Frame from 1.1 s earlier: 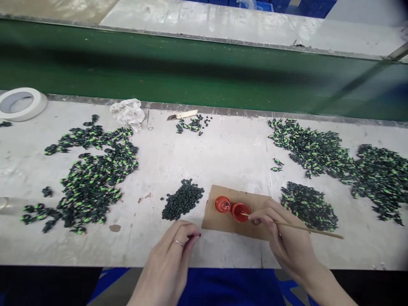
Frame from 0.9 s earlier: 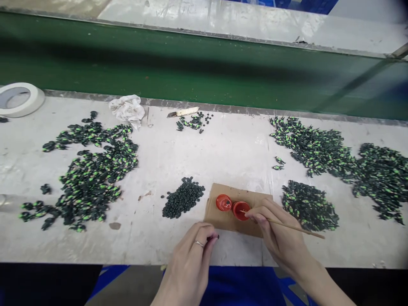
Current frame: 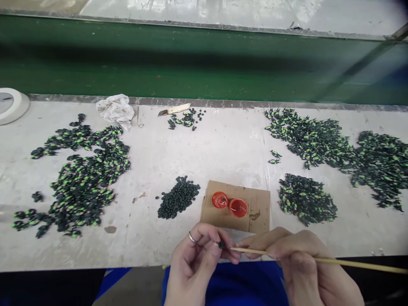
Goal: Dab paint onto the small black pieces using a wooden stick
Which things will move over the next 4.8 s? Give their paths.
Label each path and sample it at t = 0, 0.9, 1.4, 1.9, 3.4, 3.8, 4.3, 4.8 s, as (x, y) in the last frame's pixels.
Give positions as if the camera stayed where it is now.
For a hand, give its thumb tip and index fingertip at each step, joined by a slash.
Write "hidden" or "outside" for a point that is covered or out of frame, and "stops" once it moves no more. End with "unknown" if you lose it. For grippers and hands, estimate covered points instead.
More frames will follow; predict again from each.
thin wooden stick: (319, 260) (287, 274) (305, 208) (306, 207) hidden hidden (294, 262) (304, 262)
small black piece: (221, 246) (219, 237) (204, 236) (211, 249) hidden hidden (232, 282) (235, 260)
black and green toy figure: hidden hidden hidden hidden hidden hidden (238, 281) (242, 257)
left hand: (220, 243)/(219, 250) (224, 235)/(218, 238) (208, 230)/(204, 239) (213, 247)/(209, 254) unknown
right hand: (295, 258)/(268, 257) (252, 261)/(242, 271) (287, 196)/(287, 200) (288, 186)/(285, 191) unknown

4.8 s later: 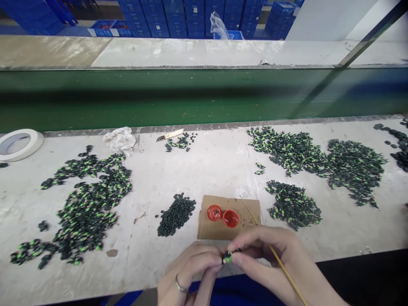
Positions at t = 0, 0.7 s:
thin wooden stick: (274, 252) (279, 179)
black and green toy figure: (228, 257) (256, 175)
left hand: (214, 262)/(224, 264) (169, 240)/(169, 233)
right hand: (227, 257)/(225, 255) (257, 175)/(259, 174)

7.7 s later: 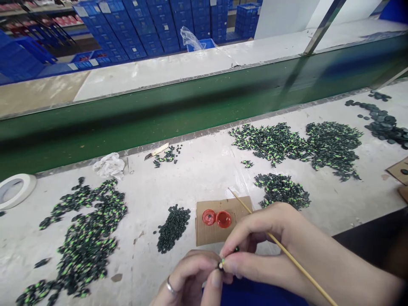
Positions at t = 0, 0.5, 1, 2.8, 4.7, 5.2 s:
thin wooden stick: (280, 247) (287, 244) (248, 165) hidden (249, 250) (247, 247)
black and green toy figure: (222, 263) (225, 256) (229, 163) stops
right hand: (219, 271)/(218, 272) (218, 263)/(220, 268) (230, 162)/(231, 159) (272, 195)/(261, 196) (237, 272)/(225, 254) (232, 250)/(220, 260)

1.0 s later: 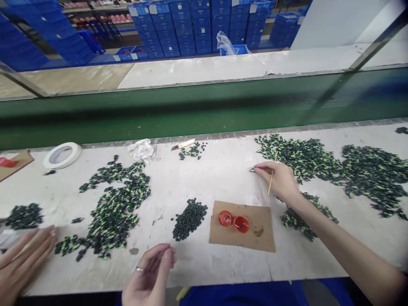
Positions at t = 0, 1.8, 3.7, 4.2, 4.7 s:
thin wooden stick: (272, 175) hidden (288, 260) (284, 257) (286, 265)
left hand: (171, 250)/(168, 251) (159, 260)/(179, 257) unknown
right hand: (253, 168)/(254, 166) (300, 211)/(284, 210) (278, 277)/(254, 258) (266, 255)/(250, 262) (265, 259)/(262, 275)

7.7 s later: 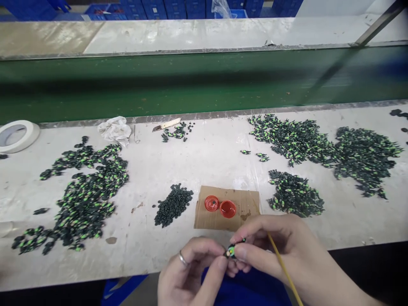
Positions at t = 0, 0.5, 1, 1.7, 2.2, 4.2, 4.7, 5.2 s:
thin wooden stick: (279, 256) (280, 253) (275, 215) (278, 175) (282, 188) hidden hidden hidden
black and green toy figure: (233, 251) (237, 263) (242, 196) (242, 156) stops
small black piece: hidden hidden hidden hidden (161, 230) hidden (170, 241) (165, 264)
right hand: (226, 255)/(231, 253) (232, 277)/(236, 270) (240, 194)/(241, 194) (259, 165)/(262, 169) (262, 182)/(262, 183) unknown

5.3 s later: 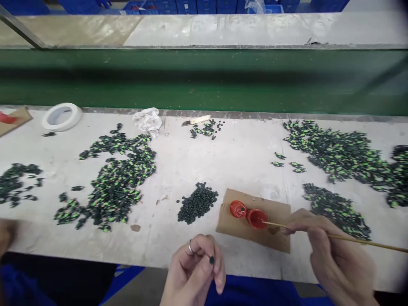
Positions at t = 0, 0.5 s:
thin wooden stick: (335, 236) (314, 242)
small black piece: (212, 260) (240, 242)
left hand: (215, 255)/(212, 266) (239, 241)/(240, 248)
right hand: (311, 223)/(288, 232) (273, 222)/(270, 235)

